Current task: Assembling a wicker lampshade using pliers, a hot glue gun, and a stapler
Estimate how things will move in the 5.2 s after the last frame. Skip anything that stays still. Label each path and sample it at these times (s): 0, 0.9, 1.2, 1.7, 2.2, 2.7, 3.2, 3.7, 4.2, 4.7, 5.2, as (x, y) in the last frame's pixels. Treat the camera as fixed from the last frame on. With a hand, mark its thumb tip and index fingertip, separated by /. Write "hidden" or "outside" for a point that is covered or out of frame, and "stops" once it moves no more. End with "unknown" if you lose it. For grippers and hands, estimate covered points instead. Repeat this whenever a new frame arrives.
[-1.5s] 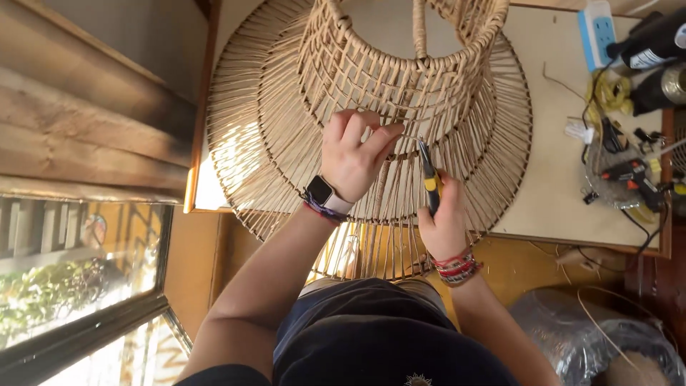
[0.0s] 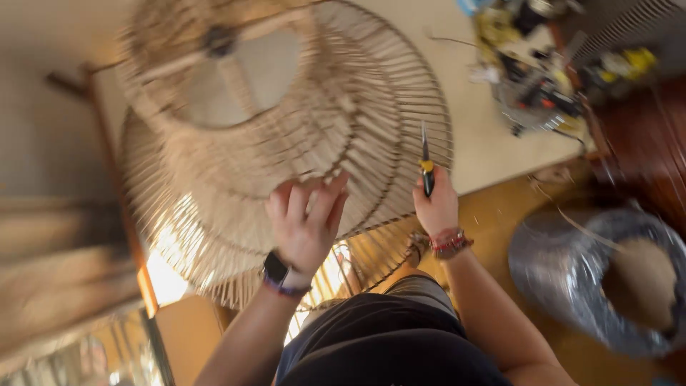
yellow and black needle-nose pliers: (427, 165) (477, 134) stops
long wicker strand: (584, 228) (584, 228) (625, 261) (639, 250) (615, 156) (489, 223) (425, 249) (427, 258) (429, 262) (438, 249) (431, 253)
left hand: (344, 190)/(345, 177) (670, 227)/(680, 224) (685, 260)/(684, 258) (682, 247)/(685, 245) outside (403, 291)/(409, 274) (333, 326)/(334, 323) (318, 341)/(320, 342) (324, 345)/(311, 356) (338, 341)/(326, 351) (342, 340)/(336, 349)
right hand: (420, 187)/(425, 177) (575, 237)/(590, 226) (622, 256)/(623, 259) (636, 241)/(638, 235) outside (665, 228)/(654, 224) (556, 267)/(548, 259) (580, 288)/(580, 279) (597, 288)/(600, 283) (573, 301)/(578, 294) (567, 298)/(570, 293)

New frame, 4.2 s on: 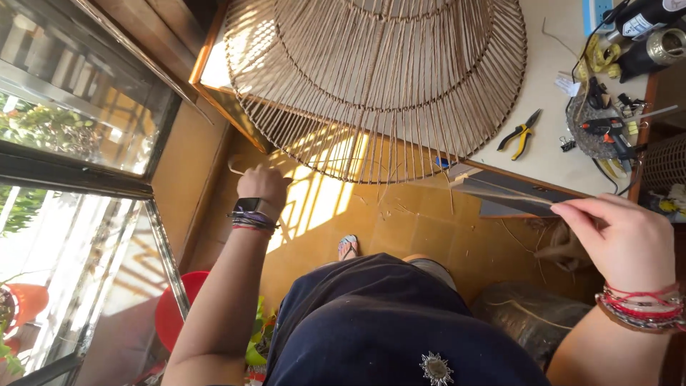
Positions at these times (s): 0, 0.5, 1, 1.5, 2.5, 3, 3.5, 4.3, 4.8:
black-handled scissors: (597, 94) (597, 94) (597, 94) (597, 94) (597, 94) (595, 91) (614, 76) (642, 184) (581, 257)
long wicker strand: (418, 184) (433, 174) (431, 170) (477, 179) (680, 127) outside outside (675, 97) (666, 200)
left hand: (292, 178)/(275, 184) (308, 172)/(292, 179) (312, 171)/(302, 177) (333, 172)/(353, 162) (523, 157)/(522, 114) (607, 96)/(606, 110) (594, 103)/(597, 116) (564, 153)/(578, 160) (582, 225)/(589, 241)
right hand: (561, 205)/(566, 207) (533, 208)/(541, 208) (530, 201)/(535, 203) (513, 201)/(519, 200) (652, 167)/(652, 168) (589, 108)/(599, 98) (616, 81)/(606, 84) (638, 217)/(621, 199) (565, 275)/(559, 260)

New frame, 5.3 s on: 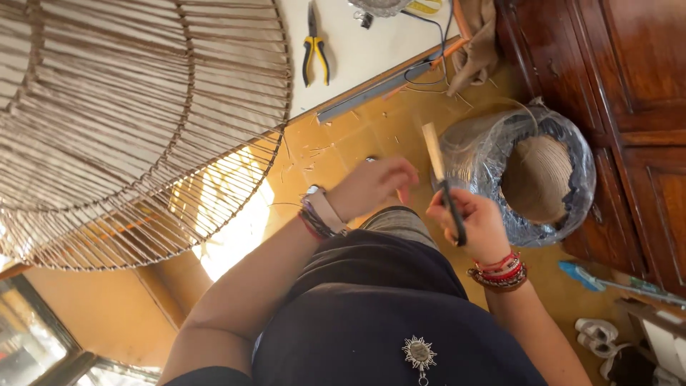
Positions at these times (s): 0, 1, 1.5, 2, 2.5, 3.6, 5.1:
yellow and black needle-nose pliers: (314, 43) (314, 43) (314, 43) (314, 43) (314, 43) (314, 43) (283, 5)
black-handled scissors: (445, 188) (341, 40) stops
long wicker strand: (403, 189) (358, 128) (320, 250) (310, 250) (308, 250) (303, 217) (129, 73)
small brown scrap: hidden hidden hidden hidden hidden (310, 156) outside
left hand: (403, 177)/(416, 178) (363, 136)/(376, 130) (348, 205)/(357, 197) (327, 212)/(330, 204) (326, 208)/(331, 201) (320, 200)/(314, 206) (135, 84)/(156, 72)
right hand: (429, 214)/(433, 204) (356, 76)/(351, 50) (380, 155)/(363, 145) (349, 150)/(341, 141) (333, 143)/(322, 127) (321, 183)/(308, 161) (288, 11)/(286, 12)

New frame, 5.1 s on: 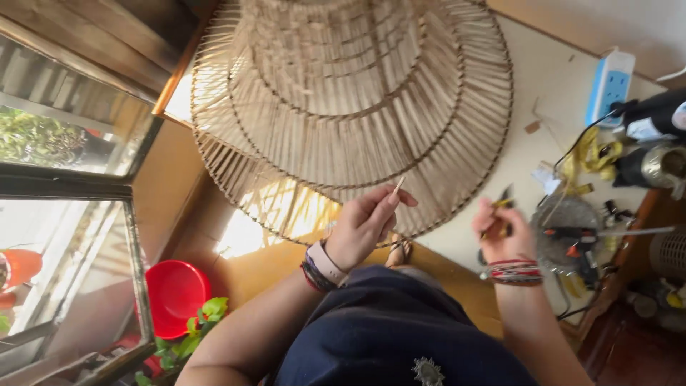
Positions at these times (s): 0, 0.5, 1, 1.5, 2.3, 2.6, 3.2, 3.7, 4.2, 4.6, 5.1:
yellow and black needle-nose pliers: (502, 208) (385, 221) (372, 232) (399, 227) (473, 215) stops
black and orange hot glue gun: (576, 240) (576, 240) (576, 240) (576, 240) (576, 240) (576, 240) (569, 241) (654, 272) (678, 300) outside outside
long wicker strand: (398, 187) (310, 186) (324, 199) (356, 194) (466, 206) (483, 214) (516, 230) (532, 222) (601, 251) hidden hidden
left hand: (393, 195)/(411, 202) (306, 195)/(318, 204) (315, 207)/(327, 216) (357, 202)/(362, 206) (456, 214)/(465, 215) (487, 227)/(487, 227) (513, 239)/(513, 242) (535, 235)/(534, 232) (630, 285)/(627, 266) (556, 305)/(545, 305) (539, 268)/(548, 274)
right hand: (498, 210)/(495, 206) (387, 244)/(382, 213) (381, 258)/(381, 219) (405, 244)/(413, 222) (455, 228)/(464, 237) (478, 233)/(483, 238) (559, 262)/(577, 253) (638, 285)/(626, 293) (662, 321)/(638, 316) outside/(682, 300) outside/(671, 296)

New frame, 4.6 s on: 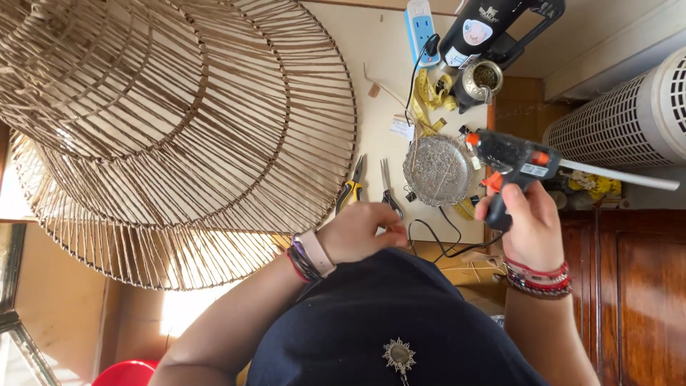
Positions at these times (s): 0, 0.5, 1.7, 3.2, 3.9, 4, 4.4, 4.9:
black and orange hot glue gun: (513, 161) (510, 163) (470, 164) (469, 286) (411, 311) (425, 315) (484, 290) (469, 266)
long wicker strand: hidden hidden hidden (290, 243) (326, 259) (343, 260) (409, 252) hidden
left hand: (408, 238)/(403, 242) (393, 211)/(401, 213) (375, 177)/(365, 206) (279, 270)/(274, 268) (317, 277)/(319, 269) (335, 277)/(338, 266) (401, 270)/(395, 261) (497, 293)/(494, 265)
right hand: (507, 186)/(498, 185) (507, 185)/(484, 186) (472, 192)/(454, 189) (424, 287)/(426, 295) (395, 326)/(400, 287) (403, 322)/(404, 281) (456, 302)/(448, 298) (446, 266)/(450, 284)

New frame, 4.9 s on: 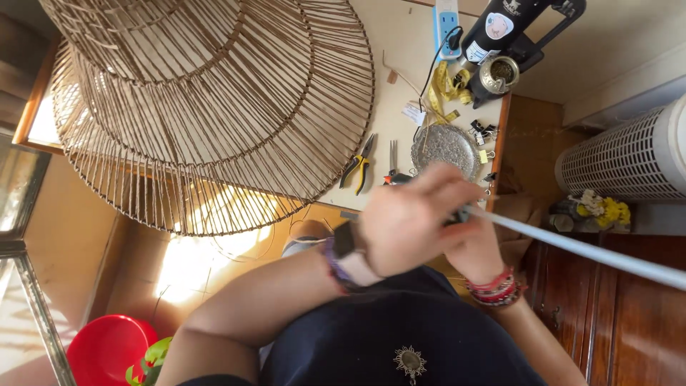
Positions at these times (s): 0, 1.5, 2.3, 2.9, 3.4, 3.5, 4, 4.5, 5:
black and orange hot glue gun: (456, 212) (489, 182) (488, 183) (487, 181) (484, 162) (476, 164) (448, 163) (439, 162) (439, 162)
long wicker strand: hidden (422, 150) (424, 150) (418, 152) (400, 158) (392, 149) (337, 136) (221, 132) (156, 73)
left hand: (476, 224)/(477, 193) (409, 160)/(425, 190) (411, 159)/(424, 191) (407, 162)/(416, 193) (389, 159)/(402, 166) (385, 160)/(395, 162) (342, 137)/(340, 138) (224, 128)/(222, 129) (107, 54)/(142, 58)
right hand: (434, 215)/(436, 233) (472, 195)/(460, 204) (471, 196)/(459, 212) (472, 191)/(458, 200) (477, 174)/(483, 181) (469, 173)/(476, 189) (447, 170)/(464, 174) (233, 142)/(228, 140) (174, 74)/(178, 80)

